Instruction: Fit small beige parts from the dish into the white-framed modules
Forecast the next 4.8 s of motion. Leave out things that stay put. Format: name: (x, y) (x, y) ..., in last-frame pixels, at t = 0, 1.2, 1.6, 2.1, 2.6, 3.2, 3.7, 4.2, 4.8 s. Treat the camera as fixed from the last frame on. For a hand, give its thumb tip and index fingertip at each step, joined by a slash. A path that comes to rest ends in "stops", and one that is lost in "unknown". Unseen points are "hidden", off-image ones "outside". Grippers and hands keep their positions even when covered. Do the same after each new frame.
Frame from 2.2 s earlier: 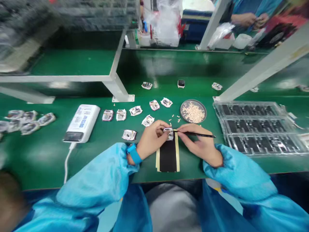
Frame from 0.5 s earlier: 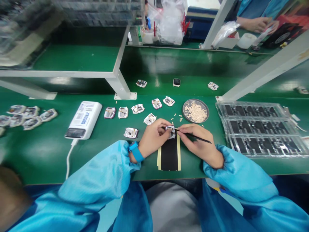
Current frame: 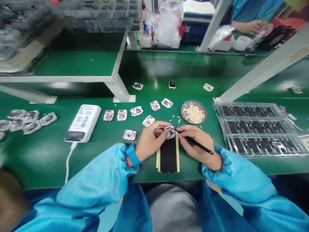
black tweezers: (194, 142) (198, 133) (196, 136) (197, 134) (196, 128) (301, 140) outside (191, 120) (186, 124)
white-framed module with purple rim: (170, 132) (168, 131) (168, 135) (172, 136) (173, 137) (167, 136) (167, 136) (165, 128) (167, 127)
small circuit board: hidden hidden hidden hidden hidden hidden hidden (177, 125) (168, 127)
left hand: (171, 129)/(171, 126) (164, 122)/(170, 124) (171, 133)/(172, 126) (172, 138)/(173, 128) (172, 139)/(173, 132) (175, 138)/(169, 129) (167, 128)/(169, 129) (166, 129)/(168, 120) (169, 134)/(168, 117)
right hand: (181, 138)/(180, 136) (182, 135)/(187, 133) (185, 143)/(188, 141) (180, 137)/(183, 134) (180, 131)/(183, 129) (285, 140)/(289, 142) (292, 136)/(305, 141) (179, 123)/(179, 119) (171, 128)/(175, 125)

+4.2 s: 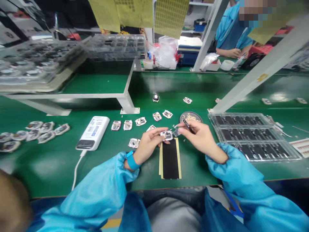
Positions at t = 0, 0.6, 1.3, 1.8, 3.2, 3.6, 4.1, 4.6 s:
black tweezers: (189, 127) (184, 131) (187, 129) (188, 129) (181, 132) (183, 131) (186, 134) (183, 137)
white-framed module with purple rim: (167, 135) (168, 129) (169, 129) (173, 128) (178, 131) (180, 131) (178, 133) (177, 133)
small circuit board: (177, 131) (169, 134) (169, 133) (170, 132) hidden hidden hidden hidden
left hand: (168, 135)/(169, 128) (171, 141)/(169, 125) (172, 139)/(170, 126) (172, 138)/(168, 125) (174, 139)/(173, 131) (174, 138)/(174, 132) (172, 138)/(175, 132) (170, 138)/(174, 132)
right hand: (179, 130)/(179, 127) (172, 135)/(175, 133) (173, 133)/(177, 132) (174, 132)/(178, 132) (170, 137)/(171, 133) (171, 135)/(174, 136) (177, 134)/(177, 132) (175, 138)/(173, 135)

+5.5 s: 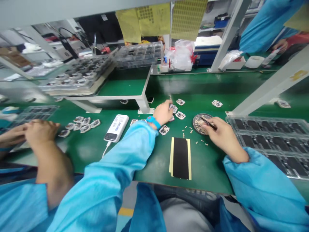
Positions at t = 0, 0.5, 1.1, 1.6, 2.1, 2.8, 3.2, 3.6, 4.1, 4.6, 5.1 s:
black tweezers: (209, 124) (211, 123) (210, 123) (210, 125) (213, 123) (206, 131) (206, 130) (200, 129) (203, 129) (202, 131) (200, 133)
white-framed module with purple rim: (173, 108) (164, 101) stops
white-framed module with black screen: (151, 100) (159, 100) (167, 101) (181, 125) (186, 128) stops
white-framed module: (181, 102) (181, 102) (181, 102) (181, 102) (176, 102) (178, 132) (178, 130) (179, 132) stops
left hand: (171, 110)/(172, 104) (161, 101)/(158, 97) (166, 97)/(168, 95) (180, 126)/(184, 122) (179, 104)/(175, 101) (181, 140)/(182, 128) (181, 141)/(181, 128) (183, 136)/(183, 134) stops
right hand: (203, 125)/(203, 124) (206, 124)/(207, 124) (207, 124)/(206, 125) (205, 125)/(205, 126) (209, 122)/(208, 128) (201, 128)/(201, 132) (196, 133)/(198, 133) (190, 132)/(193, 132) (195, 129)/(198, 130) (191, 133)/(191, 131) (189, 134)/(189, 132)

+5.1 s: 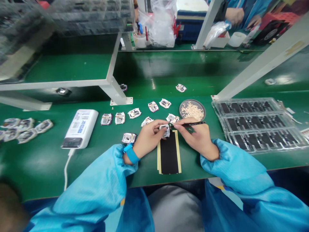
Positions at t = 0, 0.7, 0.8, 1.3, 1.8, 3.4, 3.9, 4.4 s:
black tweezers: (189, 124) (192, 128) (192, 129) (195, 130) (194, 126) outside hidden hidden
clear plastic tray with black pads: (255, 124) (255, 124) (255, 124) (255, 124) (255, 124) (282, 112) hidden hidden
left hand: (168, 129)/(169, 124) (166, 124)/(168, 118) (166, 124)/(169, 118) (165, 123)/(167, 117) (164, 122)/(167, 117) (167, 125)/(164, 117) (161, 124)/(162, 117) (161, 124)/(162, 117)
right hand: (177, 127)/(176, 125) (179, 131)/(178, 127) (178, 131)/(178, 128) (181, 131)/(181, 128) (182, 131)/(183, 129) outside/(307, 155) unknown

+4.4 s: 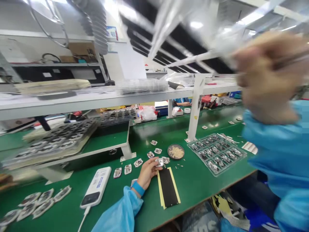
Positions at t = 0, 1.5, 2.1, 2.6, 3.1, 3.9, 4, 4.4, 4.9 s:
black tweezers: hidden (198, 144) (170, 149) (171, 153) (170, 153) (170, 154) (170, 155) stops

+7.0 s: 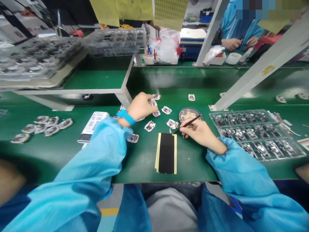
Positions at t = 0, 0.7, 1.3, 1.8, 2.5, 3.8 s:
black tweezers: (187, 124) (186, 123) (193, 125) (187, 130) (183, 136) (187, 137)
right hand: (179, 130)/(181, 127) (177, 127)/(180, 127) (182, 128)/(185, 128) (177, 134)/(177, 132) (174, 138)/(171, 135) (176, 139)/(176, 137)

